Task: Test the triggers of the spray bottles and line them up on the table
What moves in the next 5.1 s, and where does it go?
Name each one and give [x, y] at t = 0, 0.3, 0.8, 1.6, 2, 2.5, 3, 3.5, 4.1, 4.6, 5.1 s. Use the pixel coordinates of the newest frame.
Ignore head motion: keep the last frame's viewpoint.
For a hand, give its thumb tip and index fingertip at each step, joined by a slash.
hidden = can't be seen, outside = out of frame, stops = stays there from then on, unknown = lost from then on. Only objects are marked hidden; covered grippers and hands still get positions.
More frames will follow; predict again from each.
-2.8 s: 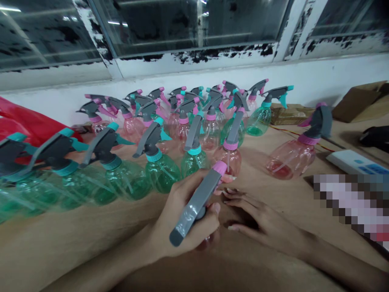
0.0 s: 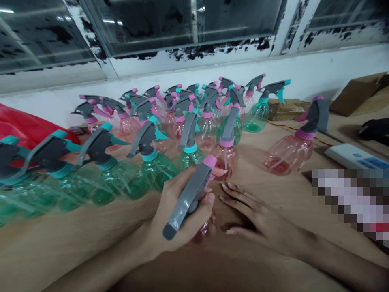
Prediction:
left hand: [208, 194]/[225, 176] [209, 194]/[226, 176] [207, 194]/[222, 184] [205, 192]/[219, 179] [205, 193]/[223, 177] [205, 193]/[224, 175] [205, 193]/[222, 177] [205, 193]/[222, 176] [206, 192]/[221, 179] [206, 198]/[215, 197] [210, 195]/[221, 186]

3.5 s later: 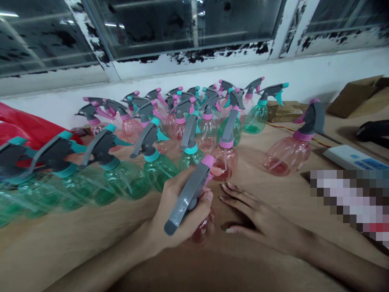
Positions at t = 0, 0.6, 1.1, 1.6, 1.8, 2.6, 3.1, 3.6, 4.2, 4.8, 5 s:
pink spray bottle with grey head: [194, 203] [194, 203] [193, 208] [195, 204] [195, 204] [195, 203] [195, 203] [194, 203] [194, 204] [243, 198] [276, 185]
left hand: [206, 192]/[222, 176] [206, 191]/[221, 178] [206, 197]/[215, 196] [210, 193]/[221, 185] [210, 194]/[224, 183] [208, 193]/[223, 180] [210, 193]/[226, 176] [212, 195]/[226, 178] [209, 196]/[212, 192] [263, 186]/[261, 165] [316, 175]/[300, 155]

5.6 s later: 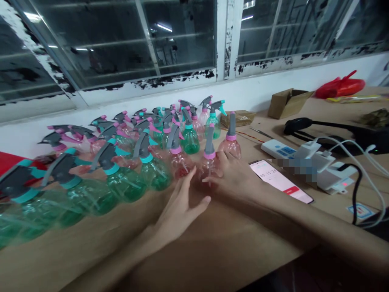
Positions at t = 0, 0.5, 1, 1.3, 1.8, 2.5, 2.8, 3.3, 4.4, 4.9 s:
pink spray bottle with grey head: [210, 159] [204, 149] stops
pink spray bottle with grey head: [231, 142] [231, 142] [231, 142] [228, 144] [229, 165] [151, 205] [120, 212] [110, 211] hidden [110, 210]
left hand: [206, 197]/[196, 170] [205, 222]/[204, 198] [199, 217]/[205, 200] [203, 209]/[210, 195] [213, 184]/[210, 171] [159, 193]/[162, 185] [125, 200]/[135, 184] [123, 203]/[126, 200] unknown
right hand: [207, 177]/[215, 160] [202, 162]/[209, 151] [228, 153]/[236, 154] [224, 153]/[228, 141] [220, 182]/[227, 164] [139, 252]/[155, 205] [115, 270]/[130, 205] [173, 227]/[167, 209] [173, 225]/[166, 205] [175, 224]/[166, 205]

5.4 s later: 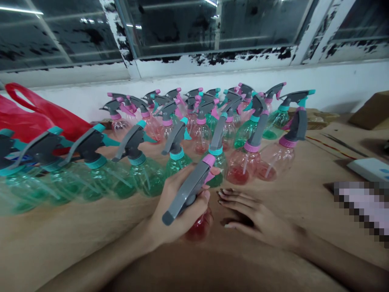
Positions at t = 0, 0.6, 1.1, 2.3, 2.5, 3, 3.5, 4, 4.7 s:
left hand: [205, 191]/[220, 180] [205, 193]/[221, 180] [206, 194]/[223, 180] [204, 193]/[223, 179] [203, 195]/[223, 178] [203, 196]/[217, 186] [202, 194]/[217, 180] [203, 191]/[219, 180] [203, 192]/[211, 189]

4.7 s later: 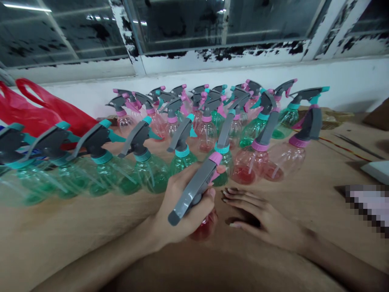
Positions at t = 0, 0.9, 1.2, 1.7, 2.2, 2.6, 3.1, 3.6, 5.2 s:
left hand: [210, 190]/[217, 188] [210, 190]/[215, 189] [207, 190]/[216, 189] [206, 193]/[215, 187] [210, 189]/[220, 183] [209, 188]/[219, 185] [210, 189]/[225, 183] [211, 189]/[220, 187] [208, 188]/[218, 181]

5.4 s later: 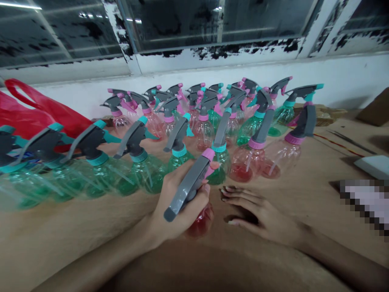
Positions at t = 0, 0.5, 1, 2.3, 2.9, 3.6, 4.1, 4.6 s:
pink spray bottle with grey head: [194, 195] [194, 196] hidden [230, 207] [357, 210] [348, 153] [333, 144] [361, 147]
right hand: [234, 224]/[222, 200] [233, 224]/[222, 200] [234, 224]/[223, 200] [239, 249]/[232, 192] [296, 238]/[293, 192] [323, 172]/[326, 155] [314, 159]/[315, 141] [310, 229]/[305, 192]

